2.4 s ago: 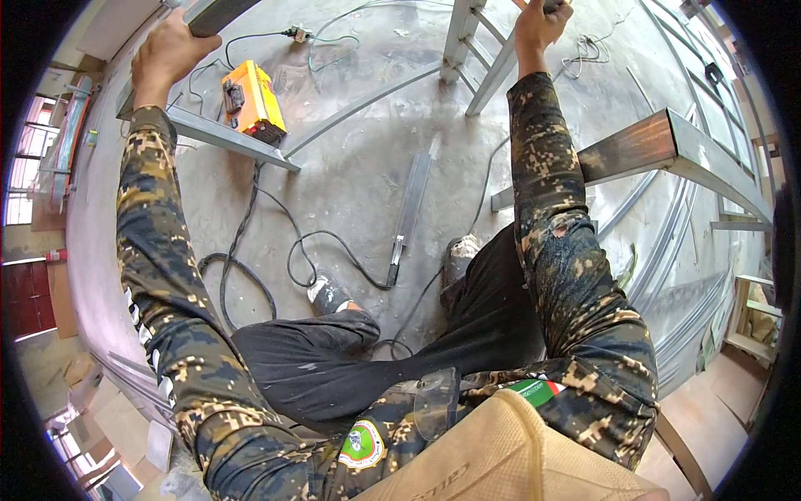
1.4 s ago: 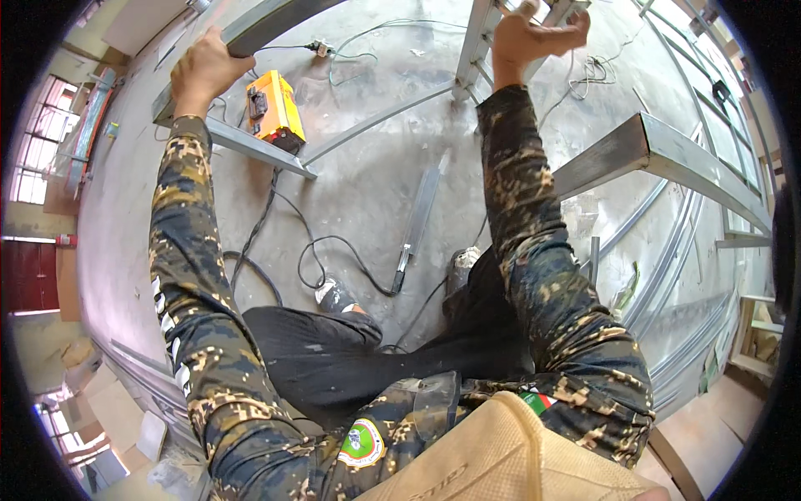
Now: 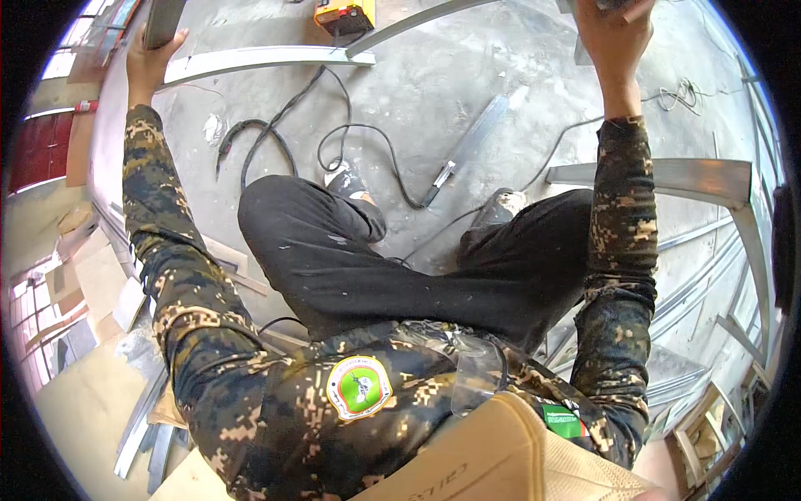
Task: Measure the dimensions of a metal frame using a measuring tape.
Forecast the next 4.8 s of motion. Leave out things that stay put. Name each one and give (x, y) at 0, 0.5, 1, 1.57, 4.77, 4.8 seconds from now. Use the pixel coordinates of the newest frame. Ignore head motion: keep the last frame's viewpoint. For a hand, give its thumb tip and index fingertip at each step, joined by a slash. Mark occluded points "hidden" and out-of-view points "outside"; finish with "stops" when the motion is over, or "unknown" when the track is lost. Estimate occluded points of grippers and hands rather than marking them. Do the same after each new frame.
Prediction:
welded metal frame with ladder-like rungs: (432, 15) (383, 1) outside (480, 16) (541, 39) (539, 39)
left hand: (187, 30)/(172, 25) (159, 81)/(148, 80) (160, 73)/(147, 71) outside unknown

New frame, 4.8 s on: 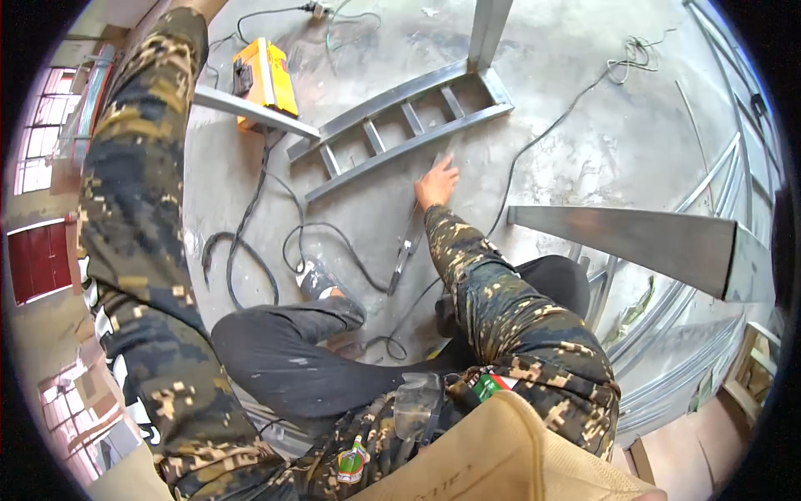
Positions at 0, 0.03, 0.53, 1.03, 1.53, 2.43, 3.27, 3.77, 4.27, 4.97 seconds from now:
welded metal frame with ladder-like rungs: (407, 125) (404, 125) (380, 152) (343, 207) stops
black and orange tape measure with yellow blade: hidden hidden hidden hidden hidden hidden (357, 414) (330, 417) (294, 420) (294, 291)
short loose steel bar: (417, 219) (417, 220) (428, 240) stops
left hand: outside outside outside (184, 298)/(164, 277) (357, 382)/(354, 377) (365, 396)/(357, 398) (360, 409)/(348, 411) (394, 405)/(397, 408) (295, 410)/(304, 412) (264, 253)/(290, 261)
right hand: (417, 170)/(451, 148) (423, 174)/(455, 153) (440, 198)/(476, 183) (382, 206)/(398, 180) (385, 285)/(373, 252) (492, 318)/(487, 308) (521, 327)/(509, 319) (517, 351)/(507, 331) (450, 368)/(452, 354) (280, 267)/(282, 252)

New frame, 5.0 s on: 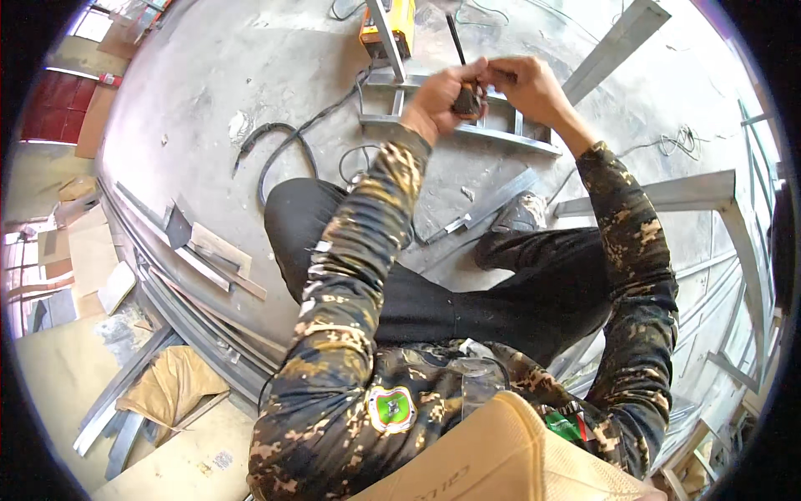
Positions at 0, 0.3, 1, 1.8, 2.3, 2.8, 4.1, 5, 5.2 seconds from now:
black and orange tape measure with yellow blade: (467, 100) (472, 115) (469, 101) (467, 103) (478, 106) (498, 112) (479, 78) stops
left hand: (476, 53)/(485, 74) (465, 88)/(475, 93) (460, 99)/(472, 93) (461, 94)/(460, 99) (429, 95)/(432, 100) (384, 104)/(387, 108) (406, 70)/(406, 72) stops
right hand: (484, 68)/(483, 64) (495, 82)/(490, 87) (466, 79)/(465, 94) (451, 107)/(467, 107) (470, 111)/(478, 110) (497, 118)/(503, 121) (472, 76)/(476, 79) (466, 72)/(470, 74) (470, 72)/(476, 73)

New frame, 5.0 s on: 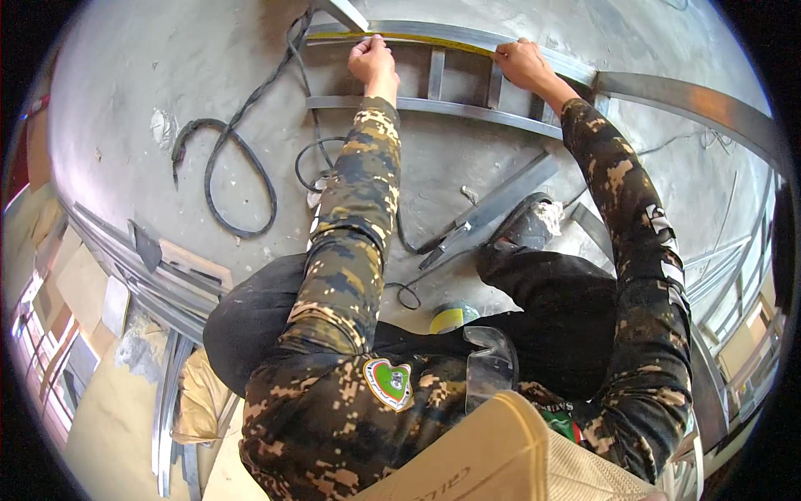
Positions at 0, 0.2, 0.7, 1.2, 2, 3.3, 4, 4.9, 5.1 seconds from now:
black and orange tape measure with yellow blade: (507, 59) (510, 53) (506, 53) (516, 54) (506, 55) (507, 58) (548, 75) (571, 85) (569, 84)
left hand: (375, 30)/(373, 35) (385, 31)/(381, 36) (386, 33)/(350, 37) (398, 31)/(352, 36) (396, 36)/(344, 36) (419, 36)/(347, 33) (426, 37)/(347, 35) stops
right hand: (494, 49)/(498, 49) (500, 46)/(508, 44) (498, 46)/(503, 48) (511, 46)/(514, 44) (493, 46)/(504, 44) (500, 51)/(511, 45) (543, 63)/(553, 60) (557, 89)/(575, 67) (558, 92)/(574, 67)

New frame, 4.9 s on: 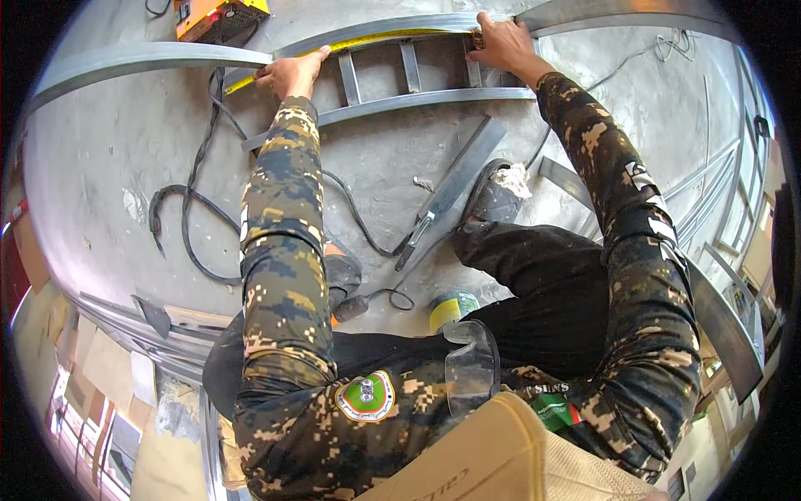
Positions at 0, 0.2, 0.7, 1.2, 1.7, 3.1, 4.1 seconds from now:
black and orange tape measure with yellow blade: (481, 41) (479, 42) (470, 43) (476, 53) (465, 51) (460, 50) (478, 46)
right hand: (469, 51)/(481, 22) (472, 54)/(480, 22) (464, 49)/(476, 23) (391, 85)/(388, 83) (333, 53)/(330, 46) (324, 55)/(322, 48) (409, 36)/(410, 30)

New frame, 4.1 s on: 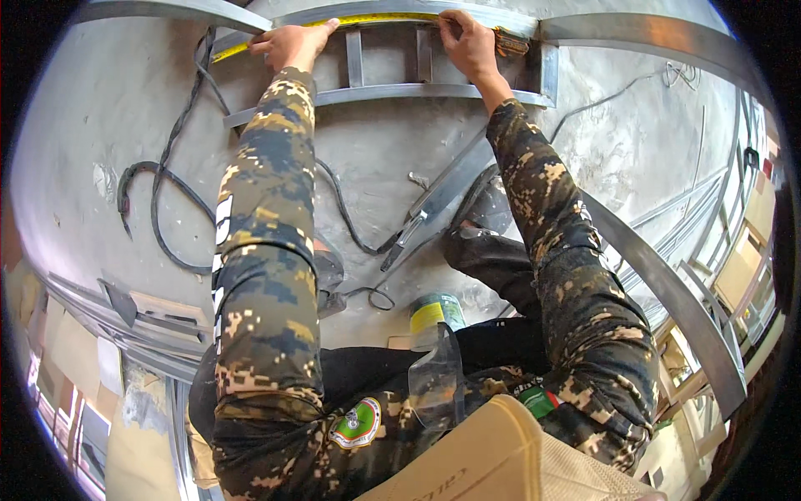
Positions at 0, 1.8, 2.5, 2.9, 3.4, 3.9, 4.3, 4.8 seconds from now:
right hand: (441, 17)/(443, 11) (431, 17)/(432, 20) (428, 16)/(427, 15) (437, 11)/(436, 11) (431, 18)/(433, 18) (430, 17)/(434, 20) (429, 16)/(429, 16) (440, 13)/(440, 9)

